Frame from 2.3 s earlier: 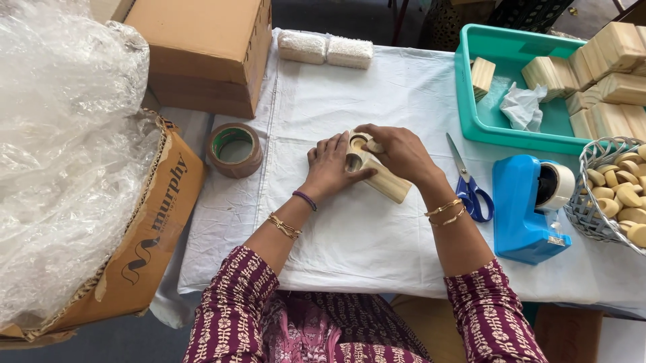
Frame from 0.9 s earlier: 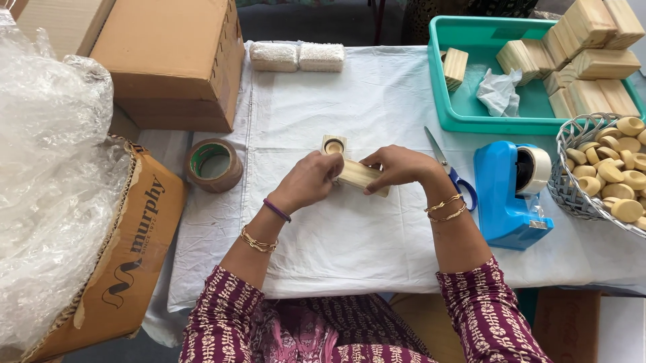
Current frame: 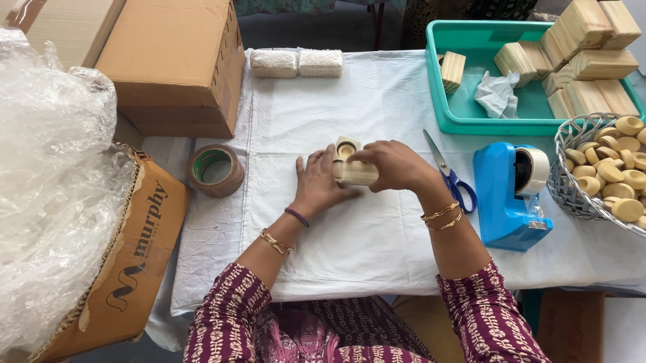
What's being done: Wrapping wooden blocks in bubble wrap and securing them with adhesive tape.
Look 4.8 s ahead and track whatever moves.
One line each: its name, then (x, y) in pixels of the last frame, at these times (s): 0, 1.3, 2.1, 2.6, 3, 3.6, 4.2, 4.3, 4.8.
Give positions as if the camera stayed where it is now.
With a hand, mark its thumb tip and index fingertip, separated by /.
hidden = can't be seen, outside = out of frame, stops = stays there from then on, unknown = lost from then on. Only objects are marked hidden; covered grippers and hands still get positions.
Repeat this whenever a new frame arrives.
wooden block with round recesses: (345, 159) (347, 176) (348, 175) (359, 174) stops
small bubble wrap sheet: hidden hidden (58, 98) (294, 139) (334, 126) (331, 159) (404, 115) (402, 115) (383, 133)
large bunch of bubble wrap: (55, 192) (55, 192) outside (25, 213) (50, 200) (69, 184) (31, 167) (27, 165) (49, 213)
left hand: (360, 196)/(330, 145) (350, 187)/(335, 139) (79, 134)/(60, 130) (301, 194)/(304, 189) (305, 172)/(292, 130) (276, 152)/(287, 124) unknown
right hand: (375, 190)/(351, 162) (357, 191)/(356, 162) (338, 164)/(342, 145) (328, 146)/(328, 156) (390, 131)/(384, 127) (371, 127)/(375, 129) (440, 107)/(438, 93) (439, 106)/(430, 94) (407, 115)/(394, 115)

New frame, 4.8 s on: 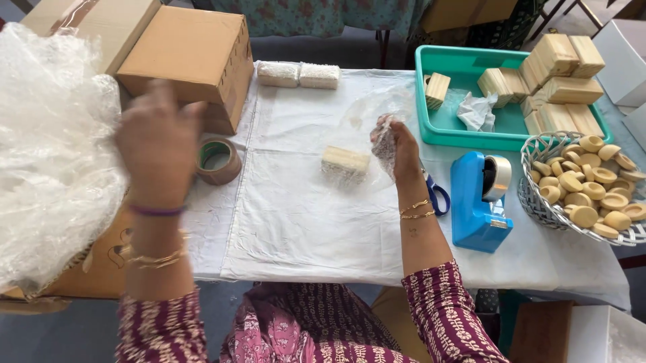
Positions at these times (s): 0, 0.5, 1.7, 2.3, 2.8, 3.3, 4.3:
plain wooden block lid: (345, 159) (345, 159) (345, 159) (345, 159) (345, 159) (345, 159) (364, 148)
wooden block with round recesses: (343, 170) (343, 170) (343, 170) (343, 170) (343, 170) (343, 170) (361, 157)
small bubble wrap sheet: (371, 136) (352, 139) (339, 167) (342, 152) (343, 141) (345, 151) (304, 141)
left hand: (207, 112)/(171, 107) (329, 142)/(332, 116) (328, 142)/(317, 137) (325, 140)/(327, 142) (305, 125)/(307, 126) (324, 141)/(312, 130) (288, 108)/(284, 90)
right hand: (393, 120)/(382, 120) (378, 131)/(365, 129) (365, 137)/(366, 138) (374, 125)/(369, 130) (390, 116)/(386, 122) (373, 125)/(361, 136) (361, 168)/(372, 139)

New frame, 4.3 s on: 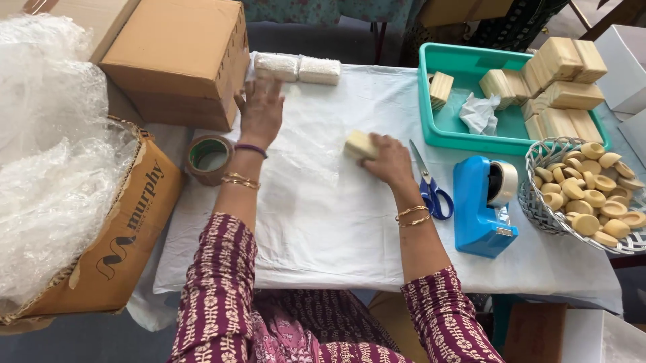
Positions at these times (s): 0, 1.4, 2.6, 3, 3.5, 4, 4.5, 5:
plain wooden block lid: (363, 145) (395, 137) stops
wooden block with round recesses: (360, 154) (389, 147) hidden (384, 144) stops
small bubble wrap sheet: (301, 136) (306, 160) (317, 154) (317, 141) (336, 159) (330, 152) (319, 142) (327, 142)
left hand: (284, 101)/(280, 81) (306, 146)/(310, 135) (275, 136)/(273, 133) (274, 154)/(284, 130) (341, 182)/(337, 161) (337, 180)/(337, 175) (286, 130)/(324, 125) (273, 123)/(307, 118)
right hand: (360, 166)/(370, 136) (326, 162)/(334, 145) (356, 148)/(371, 124) (385, 152)/(406, 135) (381, 157)/(407, 140) (358, 157)/(376, 142) (368, 153)/(351, 118) (351, 144)/(357, 145)

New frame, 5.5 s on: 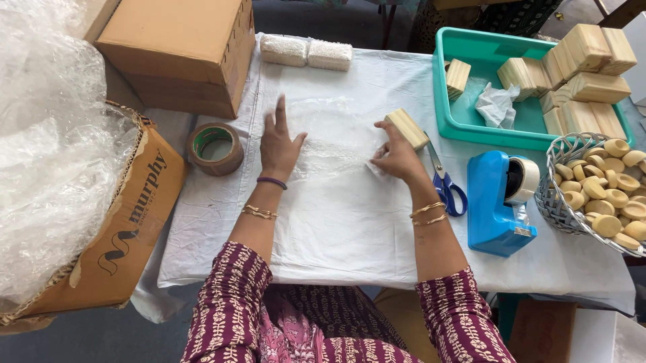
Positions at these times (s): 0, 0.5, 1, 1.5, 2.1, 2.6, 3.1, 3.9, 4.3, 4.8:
plain wooden block lid: (407, 128) (407, 128) (407, 128) (407, 128) (408, 127) (332, 160) (331, 154) (335, 158) (338, 150) (342, 157)
wooden block with round recesses: (403, 136) (403, 136) (403, 136) (403, 136) (402, 133) (331, 170) (331, 163) (335, 168) (338, 159) (343, 167)
left hand: (305, 131)/(288, 103) (342, 166)/(339, 145) (350, 184)/(344, 141) (324, 149)/(307, 118) (350, 170)/(343, 133) (315, 127)/(318, 116) (336, 173)/(333, 151) (334, 166)/(335, 154) (329, 169)/(338, 141) (340, 171)/(333, 158)
right hand: (368, 161)/(374, 124) (351, 181)/(356, 146) (343, 157)/(338, 145) (335, 187)/(349, 134) (401, 151)/(425, 133) (344, 182)/(343, 151) (349, 192)/(346, 177) (349, 177)/(352, 171) (350, 191)/(352, 183) (352, 157)/(359, 154)

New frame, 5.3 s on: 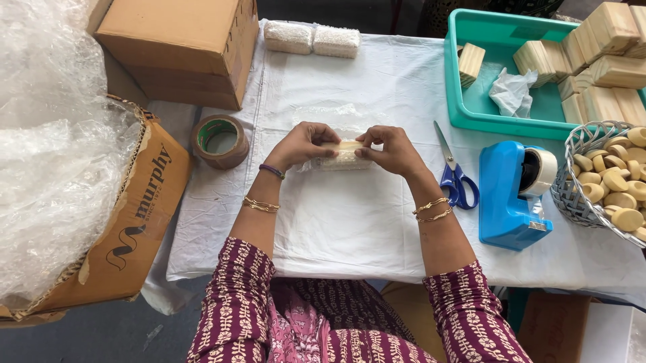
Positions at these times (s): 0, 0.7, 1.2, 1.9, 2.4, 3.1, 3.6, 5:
strip of clear tape: hidden hidden hidden (535, 205) (541, 221) (370, 160) (350, 152) hidden
left hand: (335, 152)/(335, 144) (341, 143)/(336, 134) (345, 149)/(343, 142) (348, 149)/(345, 143) (346, 149)/(343, 143) (349, 148)/(347, 143) (348, 148)/(345, 144) (339, 134)/(334, 128)
right hand: (355, 152)/(364, 152) (353, 153)/(364, 154) (447, 134)/(450, 132) (542, 213)/(538, 213) (552, 232)/(551, 234) (375, 170)/(373, 168) (351, 155)/(354, 144) (355, 167)/(348, 148)

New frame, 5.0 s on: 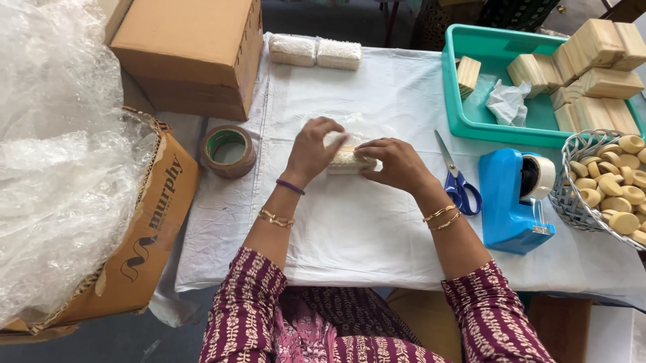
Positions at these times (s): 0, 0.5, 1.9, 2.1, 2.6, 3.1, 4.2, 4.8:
plain wooden block lid: (350, 157) (355, 158) (353, 161) (352, 160) (352, 157) (353, 164) (364, 166) (359, 166)
wooden block with round recesses: (349, 168) (354, 166) (353, 171) (352, 171) (352, 166) (353, 172) (362, 174) (358, 176)
small bubble wrap sheet: (346, 146) (350, 148) (353, 160) (352, 159) (354, 156) (354, 163) (372, 165) (369, 165)
left hand: (346, 142)/(341, 136) (343, 166)/(348, 149) (343, 172)/(349, 146) (342, 168)/(338, 124) (340, 158)/(335, 154) (342, 154)/(335, 153) (376, 178)/(365, 167) (374, 152)/(375, 146)
right hand: (362, 174)/(356, 155) (363, 168)/(358, 147) (369, 168)/(366, 152) (368, 165)/(367, 153) (367, 163)/(371, 152) (372, 158)/(372, 153) (380, 143)/(378, 148) (460, 187)/(465, 179)

